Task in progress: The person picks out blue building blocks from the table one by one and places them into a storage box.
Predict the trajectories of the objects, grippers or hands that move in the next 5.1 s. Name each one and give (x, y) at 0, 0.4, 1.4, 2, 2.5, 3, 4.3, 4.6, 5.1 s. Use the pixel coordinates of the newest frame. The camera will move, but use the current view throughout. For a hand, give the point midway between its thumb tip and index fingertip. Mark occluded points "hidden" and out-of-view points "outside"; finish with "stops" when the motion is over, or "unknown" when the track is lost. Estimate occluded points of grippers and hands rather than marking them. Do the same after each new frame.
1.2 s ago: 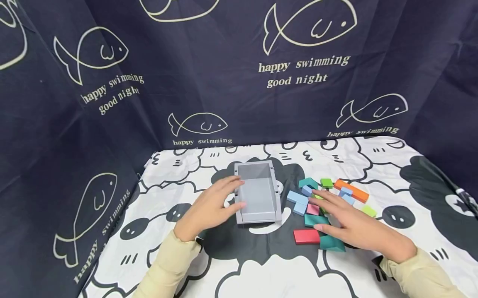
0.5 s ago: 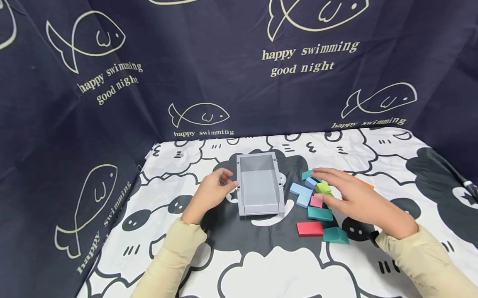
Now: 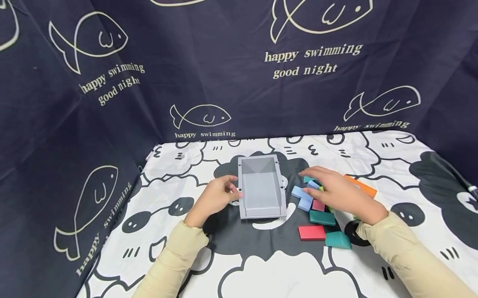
long light blue block: (302, 194) (300, 193) (298, 193) (298, 193) (298, 193) (298, 192) (290, 171) (278, 167) (264, 174)
right hand: (307, 183) (305, 192) (301, 193) (300, 192) (299, 193) (299, 192) (293, 168) (283, 165) (265, 174)

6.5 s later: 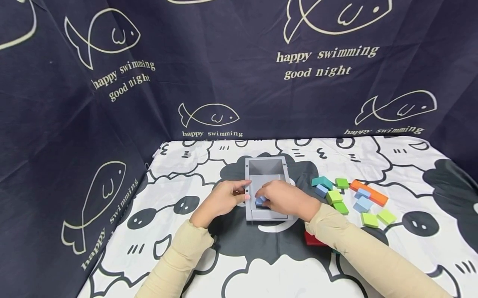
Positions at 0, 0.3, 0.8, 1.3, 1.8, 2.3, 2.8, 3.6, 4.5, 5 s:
right hand: (265, 203) (266, 204) (267, 205) (267, 205) (266, 204) (265, 204) (264, 204) (304, 185) (330, 179) (357, 180)

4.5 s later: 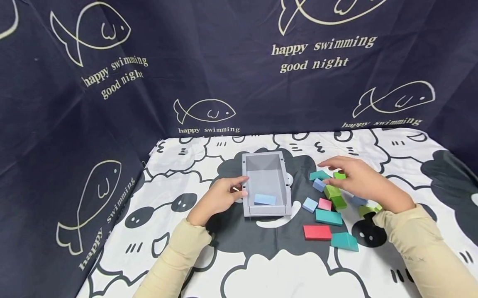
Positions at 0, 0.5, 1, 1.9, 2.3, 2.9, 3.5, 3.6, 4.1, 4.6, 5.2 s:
small light blue block: (361, 188) (361, 188) (357, 187) (356, 187) (355, 186) (348, 177) (334, 164) (330, 164) (302, 168) (272, 177) (261, 181)
right hand: (328, 174) (355, 174) (358, 186) (360, 188) (358, 187) (353, 174) (342, 164) (338, 163) (310, 167) (279, 177) (266, 182)

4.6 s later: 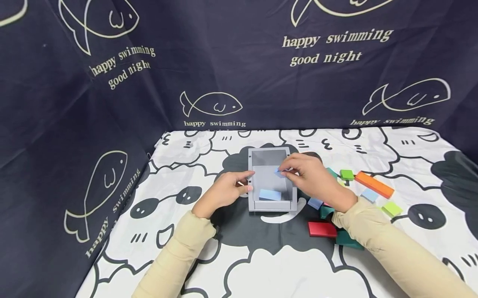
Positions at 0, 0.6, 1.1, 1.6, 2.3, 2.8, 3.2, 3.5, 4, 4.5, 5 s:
small light blue block: (280, 172) (268, 177) (268, 182) stops
right hand: (287, 173) (272, 178) (271, 182) (273, 182) (275, 184) (275, 184) (275, 185) (275, 185) (275, 185) (271, 183) (267, 181)

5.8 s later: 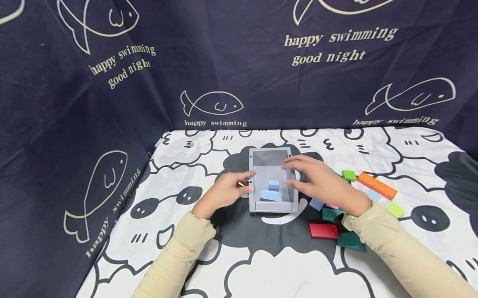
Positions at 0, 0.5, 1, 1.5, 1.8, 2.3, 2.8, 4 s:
right hand: (289, 177) (314, 172) (346, 165) (364, 181) (368, 188) (367, 198) (367, 199) (367, 194)

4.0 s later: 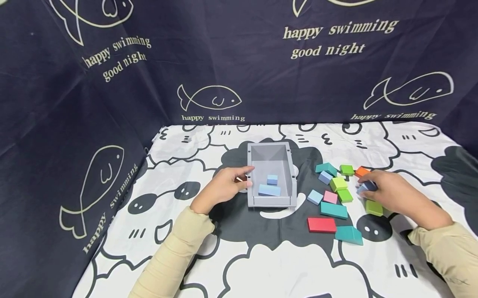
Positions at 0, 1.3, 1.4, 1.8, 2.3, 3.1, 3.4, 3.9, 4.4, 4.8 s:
light blue cube block: (366, 189) (349, 169) (346, 167) (333, 160) (314, 156) (290, 161) (284, 162) (276, 165) (266, 168) (264, 172)
right hand: (365, 189) (347, 169) (345, 167) (331, 159) (312, 154) (288, 161) (282, 163) (274, 165) (265, 169) (266, 172)

